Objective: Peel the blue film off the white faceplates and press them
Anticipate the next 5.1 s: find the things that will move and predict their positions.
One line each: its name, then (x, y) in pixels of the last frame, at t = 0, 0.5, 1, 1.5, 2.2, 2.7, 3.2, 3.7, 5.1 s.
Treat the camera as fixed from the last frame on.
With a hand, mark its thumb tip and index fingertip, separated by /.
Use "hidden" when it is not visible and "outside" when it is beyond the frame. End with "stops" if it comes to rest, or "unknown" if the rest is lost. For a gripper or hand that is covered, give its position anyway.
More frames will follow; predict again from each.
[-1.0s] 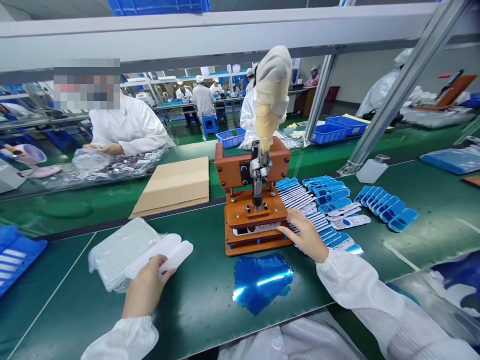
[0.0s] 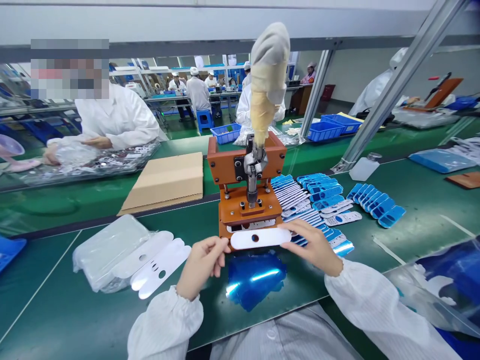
cloth-wrapped press lever: (267, 80) (267, 80) (267, 80) (267, 80) (258, 90) (246, 102) stops
plain white oval cover: (260, 238) (252, 227) (251, 227) (250, 224) (250, 224) (211, 196) (183, 177) stops
white printed faceplate: hidden hidden hidden hidden hidden (341, 248) (327, 249) (324, 267) (263, 262)
blue protective film: hidden hidden hidden hidden hidden (341, 248) (327, 249) (324, 267) (263, 262)
left hand: (229, 240)/(227, 256) (221, 236)/(223, 225) (226, 240)/(229, 230) (217, 241)/(216, 226) (217, 233)/(223, 227) unknown
right hand: (281, 244)/(277, 230) (269, 225)/(266, 215) (270, 225)/(268, 217) (299, 176)/(294, 163) (234, 38)/(229, 36) (341, 191)/(336, 181) (329, 259)/(323, 247) (324, 276)/(315, 261) (266, 245)/(272, 248)

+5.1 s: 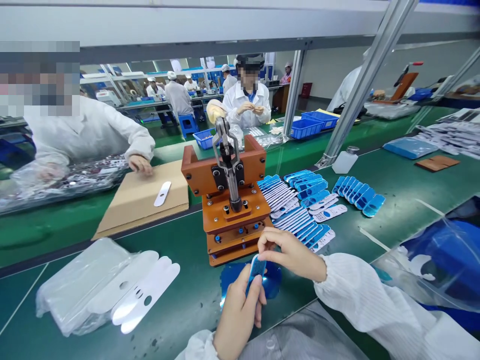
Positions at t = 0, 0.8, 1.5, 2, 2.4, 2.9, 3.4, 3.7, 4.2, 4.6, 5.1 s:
cloth-wrapped press lever: (216, 112) (216, 112) (216, 112) (216, 112) (224, 85) (231, 95) stops
white printed faceplate: (255, 275) (233, 286) (197, 284) (259, 238) (240, 236) (240, 237) (241, 238) (241, 238) (241, 238) hidden hidden
blue protective film: (255, 275) (238, 298) (265, 274) hidden hidden hidden hidden hidden hidden hidden hidden
plain white oval cover: hidden hidden hidden hidden hidden (159, 286) (157, 283) (238, 288) (250, 234) (242, 235) (243, 235)
left hand: (264, 273)/(266, 284) (221, 260)/(237, 259) (176, 286)/(176, 268) (185, 191)/(182, 167) (225, 134)/(223, 75) (156, 289)/(155, 282) (145, 291)/(149, 296) (227, 289)/(223, 300) (204, 254)/(207, 243) (211, 253)/(212, 239) (216, 257)/(219, 240)
right hand: (257, 256)/(263, 257) (255, 292)/(263, 297) (271, 268)/(271, 260) (276, 244)/(272, 233) (255, 231)/(251, 219) (255, 231)/(251, 220) (279, 233)/(275, 226) (255, 292)/(244, 267) (266, 236)/(266, 225) (256, 233)/(254, 219) (266, 236)/(261, 229)

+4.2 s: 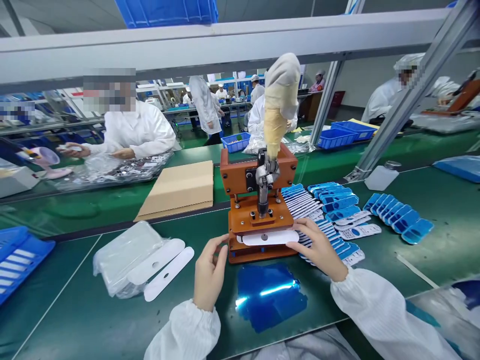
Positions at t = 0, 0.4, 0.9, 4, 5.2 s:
plain white oval cover: (270, 237) (262, 237) (262, 236) (203, 179) hidden
white printed faceplate: hidden hidden hidden (334, 254) (269, 292)
blue protective film: hidden hidden hidden (334, 254) (269, 292)
left hand: (228, 246)/(230, 238) (233, 248)/(234, 235) (236, 252)/(240, 237) unknown
right hand: (287, 241)/(287, 230) (277, 236)/(275, 223) (287, 241)/(282, 233) (339, 255)/(327, 248) (273, 254)/(276, 253)

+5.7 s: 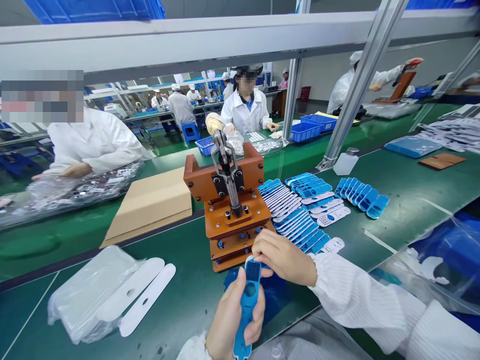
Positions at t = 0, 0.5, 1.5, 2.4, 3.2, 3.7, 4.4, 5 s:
cloth-wrapped press lever: (215, 123) (215, 123) (215, 123) (228, 114) (214, 124) stops
white printed faceplate: (247, 305) (238, 295) (243, 281) (245, 239) (242, 241) (242, 240) (242, 240) hidden
plain white oval cover: hidden hidden hidden hidden (157, 291) (151, 296) (259, 243) (244, 240)
left hand: (246, 267)/(262, 310) (229, 262)/(248, 267) (237, 285)/(228, 266) (239, 140)/(210, 53) (164, 292)/(156, 290) (162, 283)/(151, 304) (213, 253)/(213, 272) (216, 260)/(214, 244)
right hand: (256, 256)/(260, 262) (259, 275)/(261, 280) (271, 295)/(267, 272) (262, 235)/(258, 226) (264, 231)/(260, 221) (283, 230)/(278, 227) (278, 243)/(274, 232) (260, 237)/(256, 225)

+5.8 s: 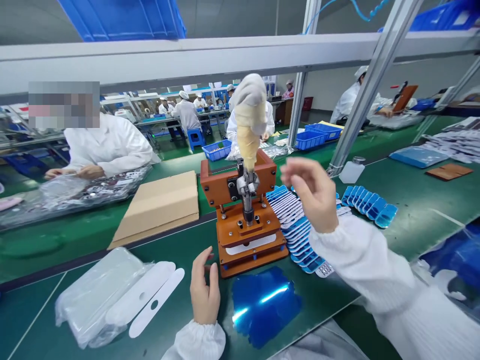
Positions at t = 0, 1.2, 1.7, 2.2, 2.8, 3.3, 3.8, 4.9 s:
plain white oval cover: (251, 244) (199, 288) (174, 189) stops
white printed faceplate: (326, 268) (326, 268) (330, 263) (333, 257) (294, 268) (260, 302) (263, 305) (252, 319)
blue protective film: hidden hidden hidden hidden (296, 268) (265, 303) (267, 300) (252, 324)
left hand: (213, 266)/(211, 250) (186, 282)/(190, 295) (193, 222)/(192, 220) (205, 265)/(201, 259) (278, 290)/(275, 264) (255, 298)/(258, 283) (266, 299)/(279, 303) (245, 273)/(267, 309)
right hand: (292, 179)/(285, 163) (334, 210)/(330, 196) (336, 260)/(328, 252) (334, 264)/(329, 253) (296, 273)/(285, 268) (254, 275)/(243, 284) (265, 266)/(256, 286) (269, 282)/(265, 286)

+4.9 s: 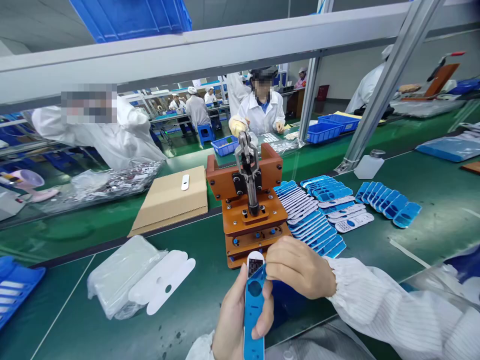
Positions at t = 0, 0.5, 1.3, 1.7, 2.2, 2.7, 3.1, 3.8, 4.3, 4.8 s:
cloth-wrapped press lever: (238, 126) (238, 126) (238, 126) (253, 109) stops
white printed faceplate: (254, 306) (179, 276) (283, 246) (261, 238) (258, 239) (258, 236) (258, 236) hidden hidden hidden
blue protective film: (254, 311) (280, 311) hidden hidden hidden hidden hidden hidden hidden hidden
plain white oval cover: hidden hidden hidden hidden (178, 278) (190, 286) (236, 300) (260, 237) stops
left hand: (249, 264)/(270, 298) (150, 268)/(167, 257) (225, 223)/(211, 194) (272, 129)/(249, 28) (176, 286)/(173, 281) (190, 293)/(187, 287) (240, 299)/(238, 307) (228, 253)/(225, 236) (230, 255)/(233, 241) (230, 257)/(231, 240)
right hand: (271, 274)/(268, 277) (298, 308)/(300, 319) (302, 257)/(296, 244) (274, 236)/(269, 227) (274, 234)/(269, 225) (300, 239)/(293, 233) (272, 304)/(259, 271) (274, 236)/(271, 222) (271, 236)/(268, 221) (289, 231)/(283, 229)

